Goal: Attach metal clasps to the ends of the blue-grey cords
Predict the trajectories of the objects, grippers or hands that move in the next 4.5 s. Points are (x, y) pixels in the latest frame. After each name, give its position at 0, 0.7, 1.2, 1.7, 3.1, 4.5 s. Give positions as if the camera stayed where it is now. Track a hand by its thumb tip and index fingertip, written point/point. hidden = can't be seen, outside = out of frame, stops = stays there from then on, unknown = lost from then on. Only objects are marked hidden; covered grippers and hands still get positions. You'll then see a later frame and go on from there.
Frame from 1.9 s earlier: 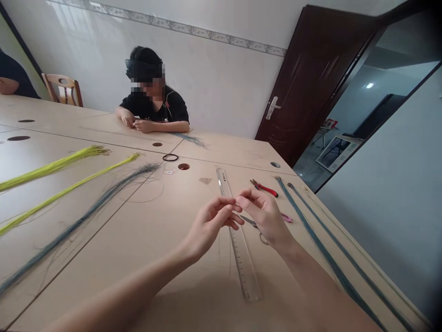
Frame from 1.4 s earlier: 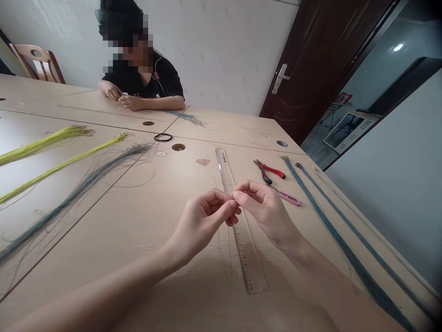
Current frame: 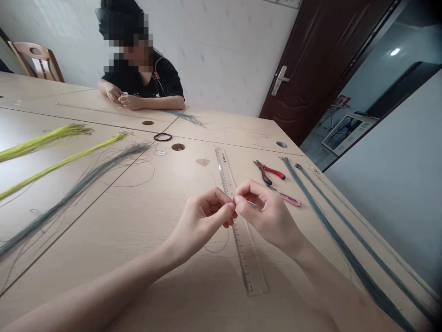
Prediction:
single thin blue-grey cord: (220, 251) hidden hidden (213, 198) hidden (273, 261)
left hand: (236, 205)/(232, 214) (242, 236)/(240, 244) (190, 178)/(186, 182) (176, 159)/(177, 166) (239, 202)/(237, 211) (238, 208)/(235, 221)
right hand: (236, 197)/(237, 206) (272, 165)/(271, 174) outside unknown

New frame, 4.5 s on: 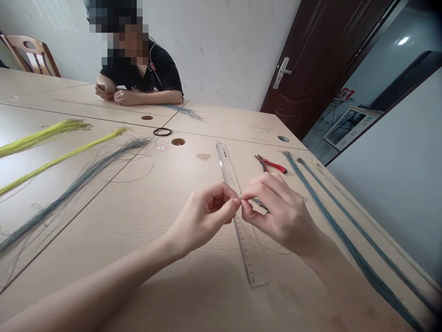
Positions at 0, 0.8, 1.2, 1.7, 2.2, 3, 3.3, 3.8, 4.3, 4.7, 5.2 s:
red and black pliers: (268, 164) (268, 164) (268, 164) (265, 162) (264, 183) (263, 204) (263, 206) (263, 206) (263, 206) (261, 207) (249, 215)
single thin blue-grey cord: (275, 252) (276, 256) (282, 255) (287, 262) (271, 257) (270, 255) (270, 255) (270, 255) (272, 256) (256, 257) (235, 259)
left hand: (239, 200)/(236, 213) (243, 200)/(237, 215) (232, 189)/(230, 201) (235, 188)/(232, 202) (236, 190)/(232, 203) (245, 202)/(242, 211) (245, 203)/(241, 214) (244, 204)/(240, 214) (243, 204)/(238, 215) (240, 205)/(233, 226) (244, 247)/(244, 258)
right hand: (245, 200)/(245, 206) (249, 196)/(242, 197) (276, 170)/(275, 161) (263, 166)/(270, 164) (264, 186)/(259, 177) (263, 203)/(257, 199) (261, 204)/(256, 199) (259, 204)/(256, 201) (259, 205)/(257, 203) (256, 211)/(256, 215) (246, 225)/(240, 221)

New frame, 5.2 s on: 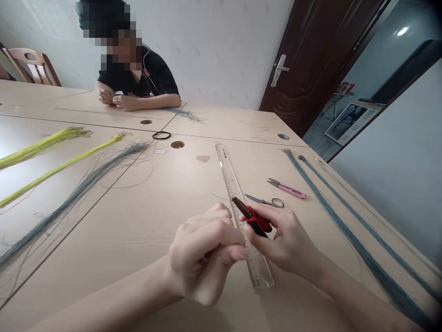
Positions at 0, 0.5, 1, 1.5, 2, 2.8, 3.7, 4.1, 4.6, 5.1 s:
red and black pliers: (251, 217) (263, 204) (258, 208) (267, 162) (244, 160) (251, 165) stops
single thin blue-grey cord: (237, 265) (213, 268) (210, 267) (202, 272) (191, 276) (196, 277) (188, 281) (189, 281) (192, 289) (192, 291)
left hand: (246, 253)/(247, 264) (215, 205)/(216, 216) (238, 194)/(238, 204) (235, 192)/(233, 203) (233, 189)/(234, 196) (244, 200)/(242, 207) (247, 224)/(239, 235) (247, 215)/(246, 224) (247, 206)/(243, 217) (247, 207)/(243, 220)
right hand: (249, 227)/(242, 223) (261, 210)/(260, 214) (255, 214)/(259, 219) (261, 168)/(265, 169) (242, 164)/(246, 160) (246, 203)/(246, 203) (247, 218)/(246, 221) (249, 212)/(252, 217) (251, 208)/(253, 210) (251, 207)/(247, 211)

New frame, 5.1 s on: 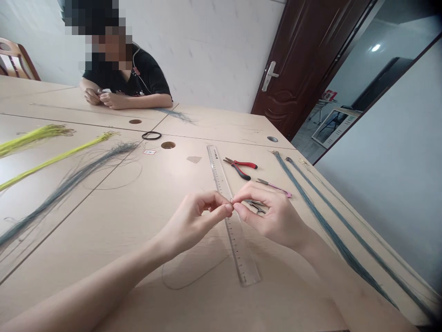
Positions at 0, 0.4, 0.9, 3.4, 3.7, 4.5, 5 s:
clear plastic ruler: (231, 212) (231, 212) (231, 212) hidden hidden (301, 218) (292, 214)
single thin blue-grey cord: (177, 289) (176, 288) (178, 290) (129, 227) (137, 223) (160, 215) (164, 215)
left hand: (234, 206)/(230, 218) (235, 209)/(232, 221) (235, 208)/(234, 221) (206, 177)/(209, 186) (228, 200)/(229, 208) (233, 213)/(238, 218) (238, 216)/(244, 226)

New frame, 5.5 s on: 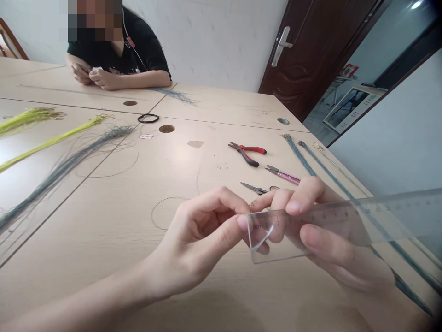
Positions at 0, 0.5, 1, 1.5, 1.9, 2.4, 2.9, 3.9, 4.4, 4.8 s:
clear plastic ruler: (345, 226) (345, 226) (347, 226) (350, 224) (351, 223) (355, 221) (244, 187) (241, 206) stops
left hand: (252, 217)/(257, 233) (253, 222)/(258, 237) (253, 223)/(257, 239) (252, 225)/(257, 240) (251, 228)/(259, 245) (245, 214)/(250, 228) (210, 174)/(210, 185) (242, 217)/(243, 226) (258, 216)/(256, 230) (258, 221)/(252, 238)
right hand: (305, 227)/(314, 222) (307, 232)/(318, 225) (305, 232)/(311, 223) (309, 235)/(310, 227) (311, 235)/(313, 226) (321, 213)/(309, 228) (236, 222)/(248, 253) (249, 209)/(257, 221) (259, 224)/(265, 236) (269, 228)/(265, 230)

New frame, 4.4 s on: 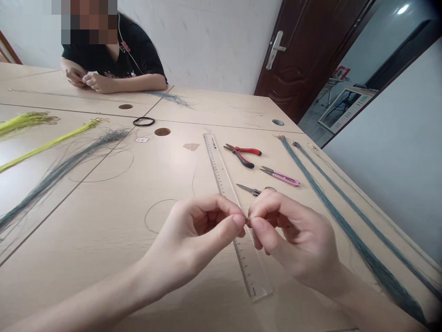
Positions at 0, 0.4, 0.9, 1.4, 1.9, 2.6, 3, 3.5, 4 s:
single thin blue-grey cord: (145, 217) (149, 214) (151, 214) stops
left hand: (250, 217)/(248, 231) (249, 222)/(244, 239) (242, 226)/(246, 240) (241, 232)/(244, 243) (238, 237)/(244, 249) (239, 235)/(245, 246) (240, 235)/(244, 247) (241, 236)/(242, 248) (236, 237)/(242, 249)
right hand: (251, 225)/(257, 236) (260, 229)/(256, 231) (264, 230)/(259, 237) (255, 234)/(264, 248) (257, 238)/(266, 250) (257, 240)/(263, 249) (256, 241)/(261, 250) (257, 242)/(262, 250) (258, 238)/(258, 244)

